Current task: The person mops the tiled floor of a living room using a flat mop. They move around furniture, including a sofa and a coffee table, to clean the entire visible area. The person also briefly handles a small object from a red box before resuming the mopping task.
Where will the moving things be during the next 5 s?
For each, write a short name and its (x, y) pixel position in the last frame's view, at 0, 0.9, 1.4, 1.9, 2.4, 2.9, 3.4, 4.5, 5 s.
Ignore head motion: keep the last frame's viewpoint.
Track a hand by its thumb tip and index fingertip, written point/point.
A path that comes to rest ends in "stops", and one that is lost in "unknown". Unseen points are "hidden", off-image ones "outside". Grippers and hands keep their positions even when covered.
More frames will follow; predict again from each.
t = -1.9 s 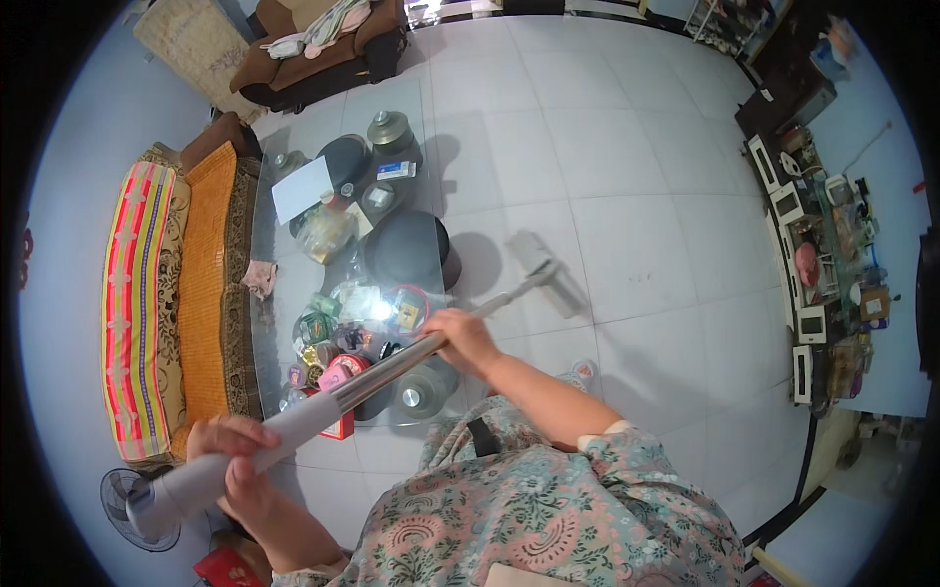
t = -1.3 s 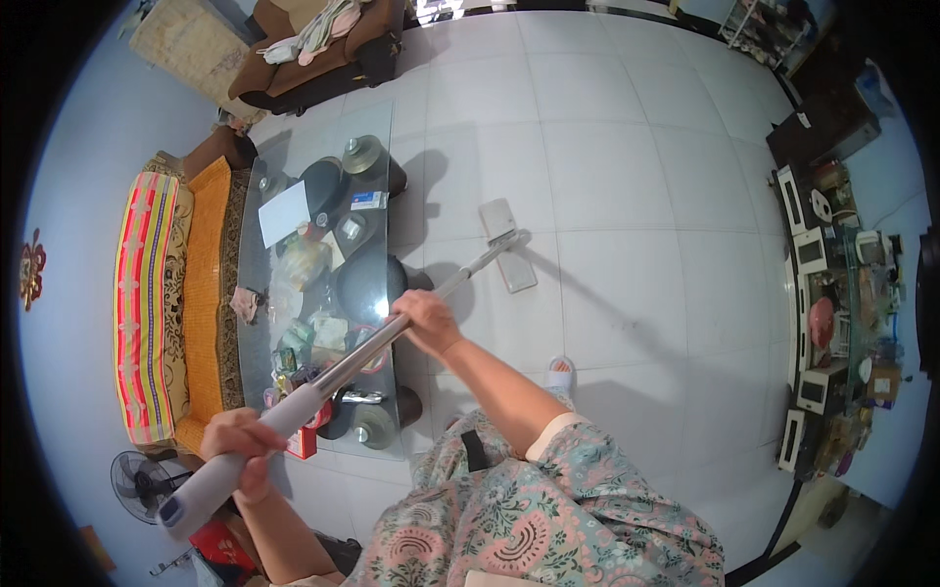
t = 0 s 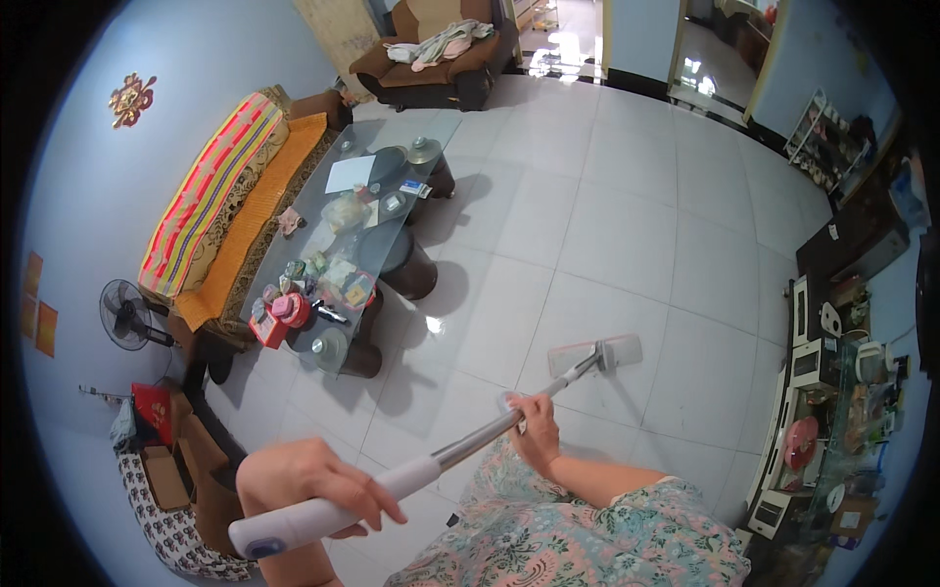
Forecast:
flat mop with white and steel handle: (485, 434) (584, 440) (703, 386) (619, 513) outside outside (538, 577) outside outside
left hand: (358, 524)/(370, 521) outside (720, 474)/(706, 467) outside unknown
right hand: (516, 418)/(518, 408) (552, 424)/(553, 416) (662, 370)/(668, 367) (600, 461)/(598, 456) outside (516, 578)/(511, 574) (534, 523)/(529, 519) outside outside

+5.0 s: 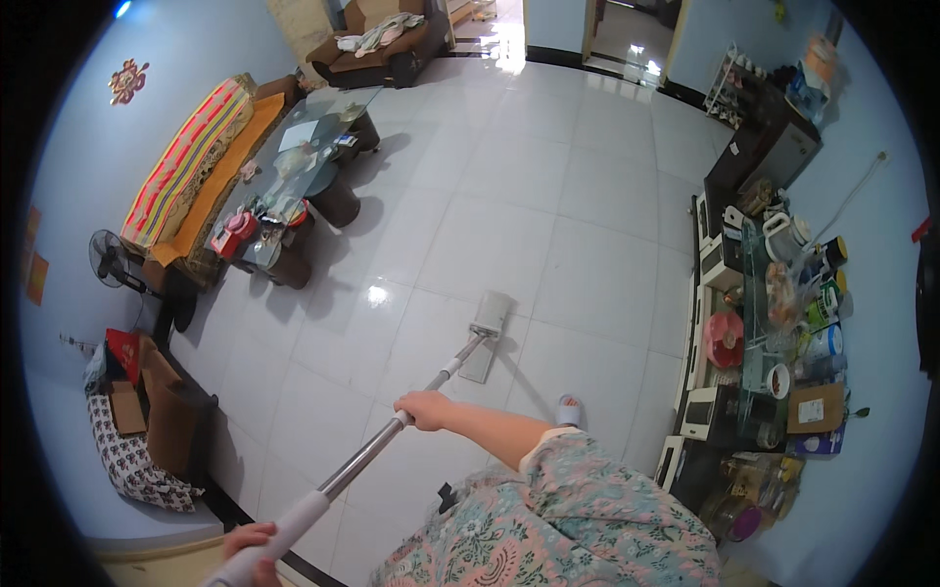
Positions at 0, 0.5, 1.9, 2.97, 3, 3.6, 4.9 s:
flat mop with white and steel handle: (382, 439) (481, 321) (573, 505) (709, 279) (708, 272) (668, 266) (595, 441)
left hand: (270, 559)/(264, 540) (373, 410)/(366, 399) outside (742, 276)/(753, 266) (739, 270)/(750, 260) (674, 275)/(675, 264) (522, 525)/(532, 511)
right hand: (412, 420)/(404, 416) (485, 328)/(476, 324) (562, 475)/(571, 468) (676, 282)/(683, 283) (675, 275)/(681, 276) (651, 275)/(653, 272) (599, 414)/(602, 411)

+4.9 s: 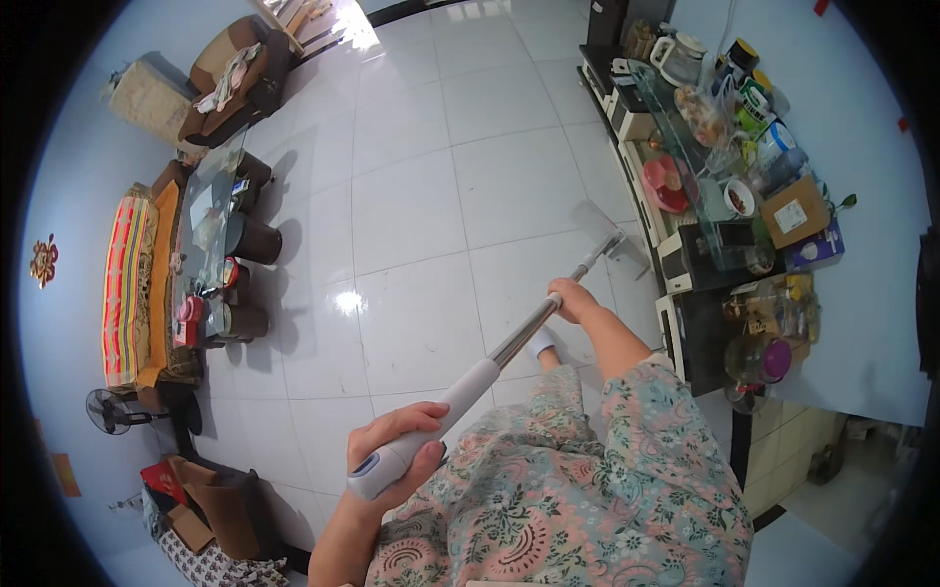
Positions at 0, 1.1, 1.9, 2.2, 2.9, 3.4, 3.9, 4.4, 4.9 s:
flat mop with white and steel handle: (526, 332) (568, 403) (674, 524) (665, 532) (581, 523) (605, 488) (402, 424) (345, 346) (478, 224)
left hand: (425, 447)/(425, 428) (486, 551)/(486, 533) outside outside outside outside (294, 548)/(277, 541) (213, 444)/(205, 433) (378, 210)/(377, 191)
right hand: (546, 304)/(548, 300) (573, 354)/(580, 354) (646, 475)/(652, 472) (646, 479)/(651, 479) (528, 450)/(535, 450) (594, 406)/(604, 404) (440, 378)/(439, 378) (415, 307)/(416, 307) (526, 221)/(532, 217)

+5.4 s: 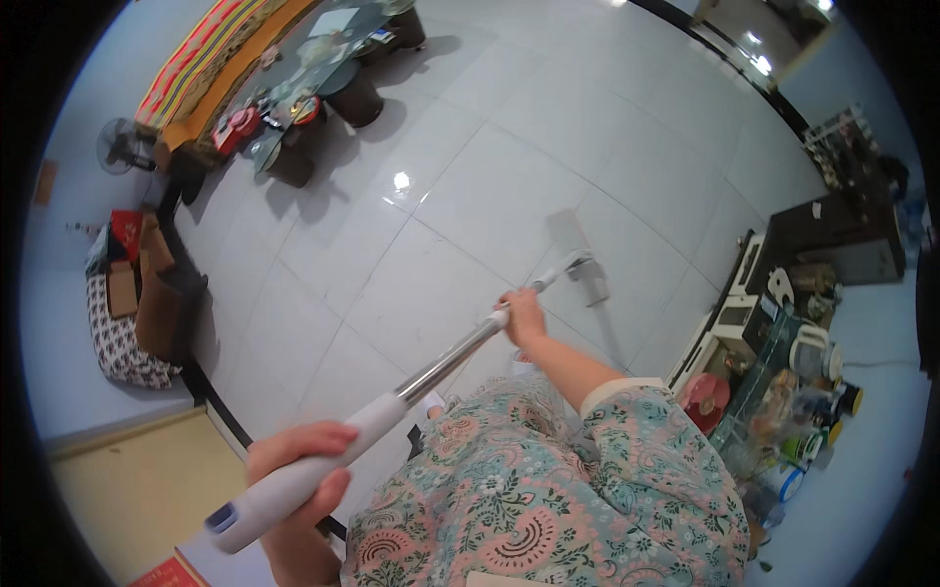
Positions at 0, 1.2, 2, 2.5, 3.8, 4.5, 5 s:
flat mop with white and steel handle: (463, 351) (536, 354) (359, 405) (441, 378) (414, 383) (460, 368) (292, 433)
left hand: (345, 480)/(337, 451) (474, 458)/(477, 427) (270, 580)/(250, 554) (296, 485)/(297, 459) (236, 529)/(221, 502) (340, 458)/(337, 426) (216, 545)/(202, 525)
right hand: (497, 311)/(502, 306) (574, 312)/(572, 308) (406, 358)/(403, 356) (499, 346)/(493, 343) (471, 347)/(463, 342) (519, 323)/(519, 320) (350, 381)/(342, 376)

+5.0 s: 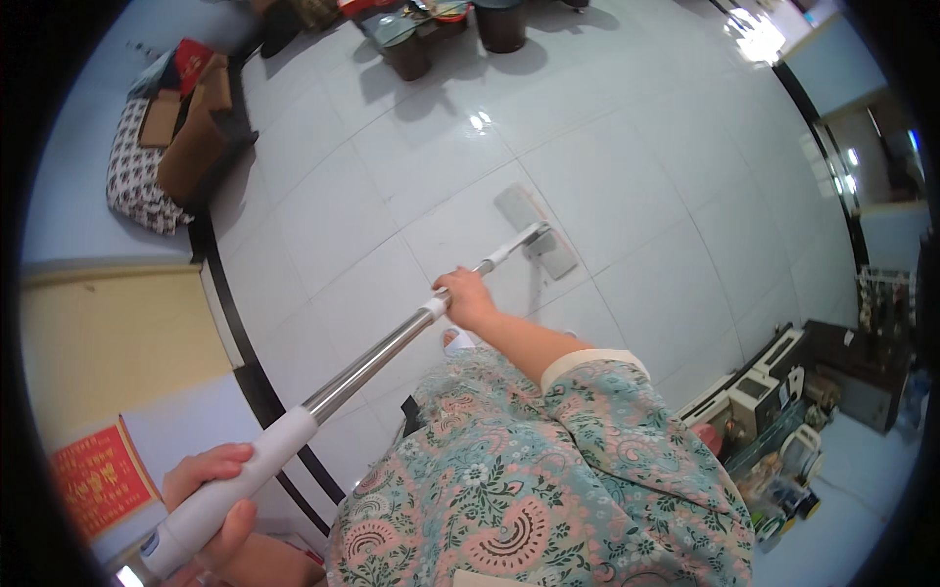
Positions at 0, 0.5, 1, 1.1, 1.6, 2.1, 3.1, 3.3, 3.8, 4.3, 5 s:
flat mop with white and steel handle: (391, 345) (381, 386) (448, 287) (410, 302) (255, 384) (275, 247) (207, 426) (203, 436) (203, 370) (220, 339) (166, 334)
left hand: (250, 508)/(227, 468) (277, 579)/(243, 551) (361, 397)/(349, 371) (306, 414)/(295, 389) (152, 481)/(154, 475) (175, 331)/(168, 311) (149, 494)/(143, 478) (147, 505)/(141, 492) (139, 461)/(136, 450) (123, 394)/(125, 381) (119, 338)/(131, 336)
right hand: (446, 299)/(440, 291) (440, 309)/(433, 309) (494, 254)/(495, 220) (467, 267)/(466, 241) (330, 350)/(323, 347) (355, 209)/(348, 198) (267, 398)/(264, 383) (261, 406)/(257, 397) (258, 338)/(253, 333) (294, 316)/(295, 302) (161, 332)/(161, 319)

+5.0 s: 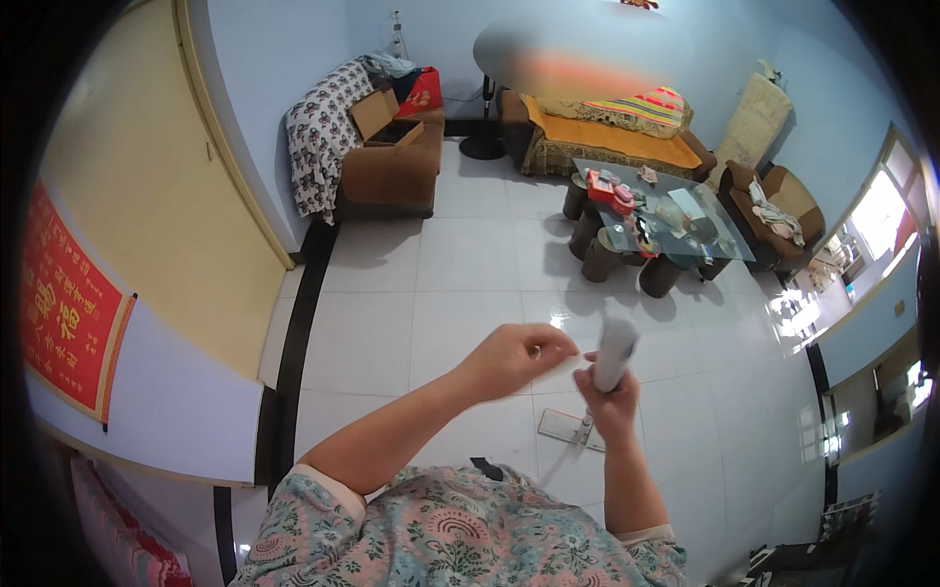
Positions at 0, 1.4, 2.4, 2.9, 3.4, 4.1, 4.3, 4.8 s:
flat mop with white and steel handle: (602, 384) (629, 375) (605, 389) (591, 385) (574, 377) (491, 414) (546, 425) (544, 443)
left hand: (558, 335)/(564, 348) (574, 370)/(585, 367) (575, 370)/(585, 354) (554, 372)/(561, 364) (546, 391)/(557, 350) (474, 371)/(474, 378) (447, 408)/(437, 410) (514, 471)/(499, 473)
right hand: (573, 374)/(584, 364) (601, 371)/(603, 364) (587, 373)/(595, 364) (569, 372)/(574, 360) (554, 369)/(559, 353) (575, 375)/(571, 373) (582, 417)/(571, 433) (552, 420)/(547, 426)

